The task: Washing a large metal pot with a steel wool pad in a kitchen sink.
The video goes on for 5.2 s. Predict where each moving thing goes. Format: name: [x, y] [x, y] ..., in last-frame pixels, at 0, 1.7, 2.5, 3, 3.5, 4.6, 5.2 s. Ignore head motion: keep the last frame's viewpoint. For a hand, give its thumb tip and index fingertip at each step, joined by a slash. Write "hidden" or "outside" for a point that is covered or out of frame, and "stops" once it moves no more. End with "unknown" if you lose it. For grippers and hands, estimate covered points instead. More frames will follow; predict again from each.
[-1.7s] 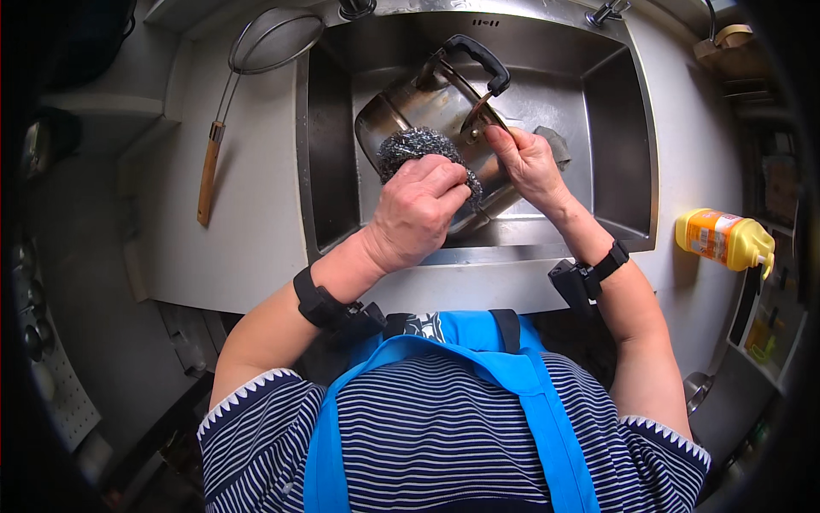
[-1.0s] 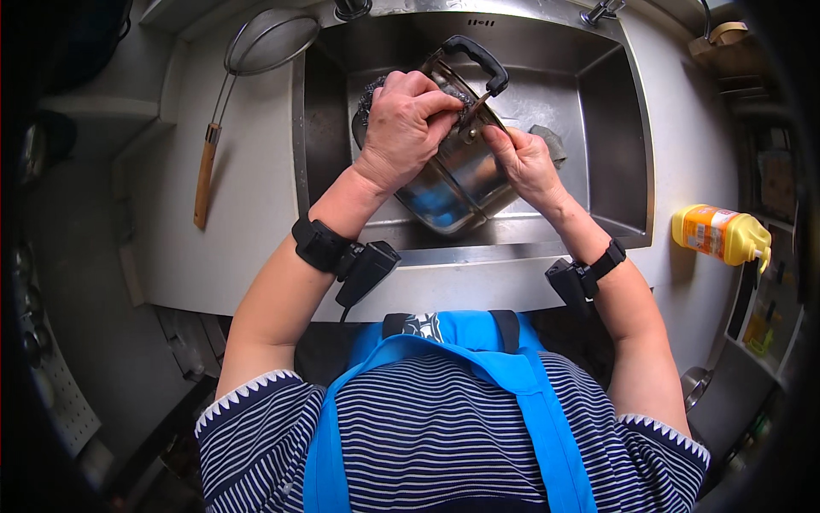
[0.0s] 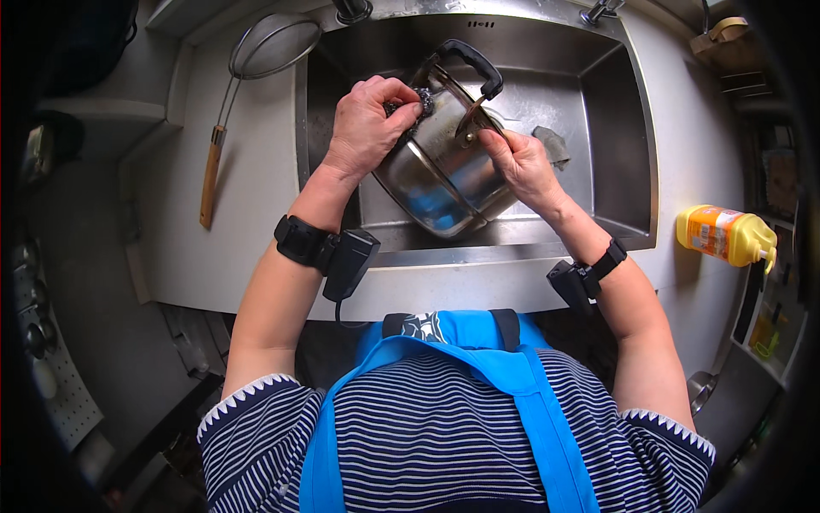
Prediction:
steel wool pad: [400, 108] [400, 103] [385, 96] [386, 107] [388, 101] [381, 105] [389, 113]
left hand: [420, 109]/[414, 102] [431, 103]/[423, 99] [436, 81]/[433, 76] [435, 88]/[432, 83] [439, 68]/[434, 66] [432, 86]/[428, 87] [446, 103]/[444, 98]

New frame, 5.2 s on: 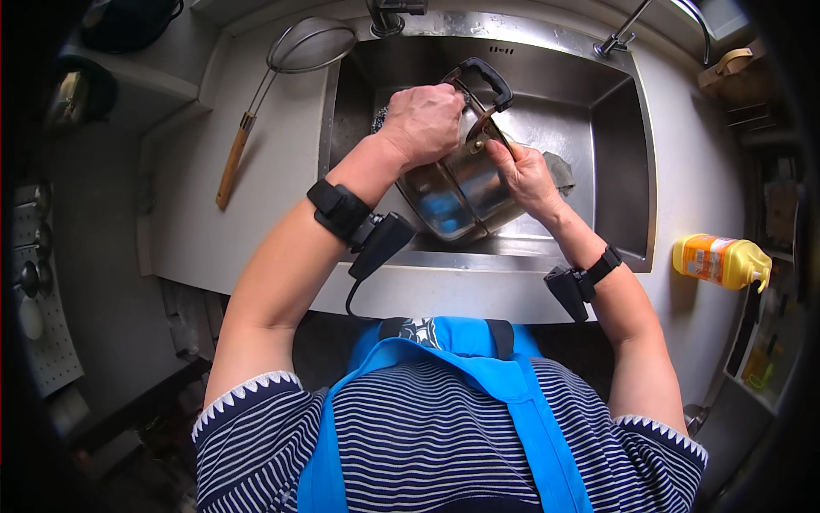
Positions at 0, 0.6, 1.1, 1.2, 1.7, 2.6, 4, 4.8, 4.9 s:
large steel pot with black handles: [456, 160] [459, 162] [455, 158] [453, 160] [450, 157] [445, 155] [433, 124] [422, 167] [428, 172]
steel wool pad: [402, 121] [401, 136] [397, 132] [396, 120] [378, 118] [365, 183] [523, 201] [519, 204] [529, 190]
left hand: [455, 116]/[454, 112] [459, 136]/[465, 123] [414, 133]/[422, 118] [409, 117]/[418, 107] [417, 108]/[415, 111] [419, 180]/[420, 172] [398, 57]/[430, 16] [430, 92]/[440, 72] [405, 102]/[409, 83]
right hand: [486, 143]/[486, 160] [487, 146]/[483, 157] [492, 150]/[488, 163] [493, 150]/[492, 167] [495, 146]/[496, 170] [492, 142]/[491, 161] [533, 189]/[530, 174] [531, 185]/[526, 172] [542, 170]/[539, 157]

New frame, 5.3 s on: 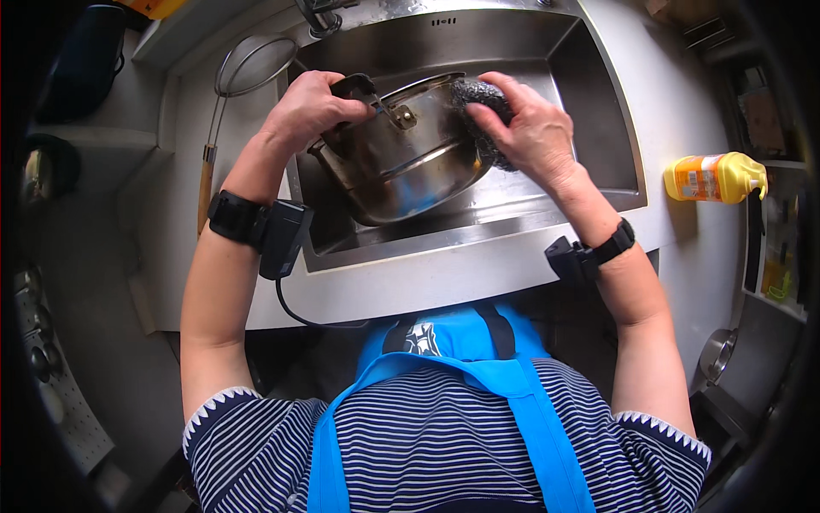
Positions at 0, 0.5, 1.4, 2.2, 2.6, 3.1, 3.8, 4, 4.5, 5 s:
large steel pot with black handles: [402, 151] [392, 157] [386, 158] [380, 161] [383, 162] [385, 157] [397, 151] [400, 147] stops
steel wool pad: [488, 115] [449, 107] [418, 95] [427, 95] [444, 109] [438, 100] [451, 117] [443, 99] [452, 104] [452, 100]
left hand: [362, 114]/[351, 113] [368, 111]/[359, 95] [364, 109]/[352, 98] [366, 110]/[351, 100] [366, 110]/[351, 102] [370, 107]/[354, 98] [392, 85]/[384, 72] [383, 78]/[375, 69] stops
right hand: [477, 106]/[486, 81] [440, 114]/[444, 101] [409, 104]/[412, 93] [430, 123]/[401, 110] [451, 141]/[419, 122] [443, 130]/[410, 114] [441, 147]/[424, 121] [421, 124]/[416, 104] [432, 125]/[428, 111] [428, 120]/[428, 108]

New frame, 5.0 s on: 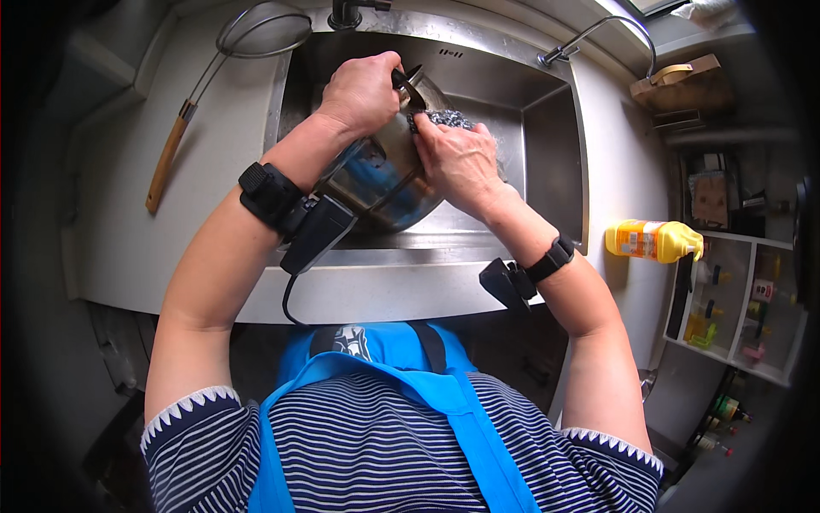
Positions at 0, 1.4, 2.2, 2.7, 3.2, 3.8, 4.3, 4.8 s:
steel wool pad: [447, 127] [462, 115] [467, 130] [443, 111] [449, 113] [447, 134] [449, 127] [449, 125]
right hand: [421, 139]/[423, 128] [438, 121]/[438, 116] [452, 110]/[460, 101] [436, 118]/[438, 116] [444, 105]/[447, 107] [436, 125]/[436, 118] [440, 119]/[441, 117] [440, 115]/[444, 115]

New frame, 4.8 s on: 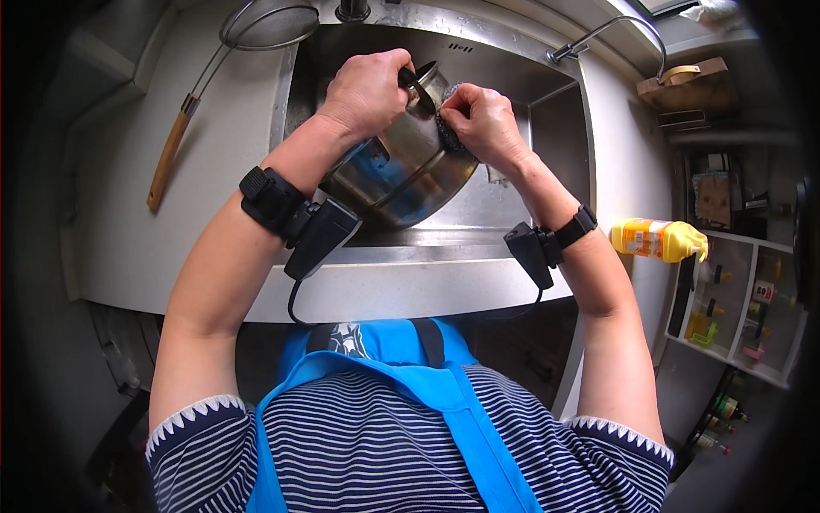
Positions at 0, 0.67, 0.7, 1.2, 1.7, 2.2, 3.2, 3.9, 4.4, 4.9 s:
steel wool pad: [455, 121] [493, 146] [493, 150] [466, 158] [480, 146] [469, 152] [462, 137] [466, 121] [464, 119] [491, 157]
left hand: [403, 89]/[402, 76] [410, 88]/[408, 73] [409, 88]/[407, 73] [404, 86]/[399, 74] [408, 86]/[403, 72] [409, 85]/[402, 72] [406, 78]/[401, 65] [402, 73]/[399, 60] [405, 75]/[403, 61] [411, 88]/[409, 68]
right hand: [445, 110]/[449, 111] [481, 120]/[484, 121] [483, 126]/[486, 127] [456, 154]/[461, 152] [465, 128]/[468, 127] [455, 142]/[460, 138] [452, 125]/[457, 129] [410, 101]/[415, 102] [424, 134]/[427, 117] [477, 151]/[475, 136]

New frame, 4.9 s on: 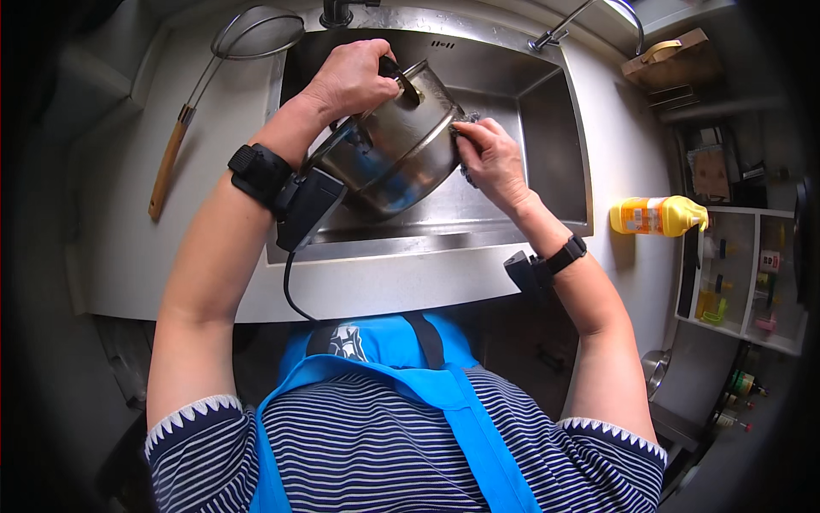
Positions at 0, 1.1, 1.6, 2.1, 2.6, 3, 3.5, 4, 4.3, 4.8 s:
large steel pot with black handles: [388, 141] [391, 162] [393, 160] [390, 153] [399, 149] [398, 147] [400, 152] stops
steel wool pad: [475, 145] [448, 138] [434, 135] [438, 128] [437, 122] [449, 124] [434, 125] stops
left hand: [388, 84]/[385, 66] [381, 85]/[376, 72] [377, 77]/[377, 67] [371, 77]/[366, 66] [373, 68]/[373, 60] [376, 66]/[374, 58] [379, 70]/[378, 61] [382, 73]/[380, 64] [385, 73]/[384, 63] [379, 74]/[378, 64]
right hand: [461, 140]/[457, 126] [432, 120]/[422, 110] [416, 116]/[415, 107] [426, 110]/[426, 108] [419, 104]/[421, 106] [436, 108]/[438, 106] [423, 111]/[426, 108] [417, 113]/[422, 113] stops

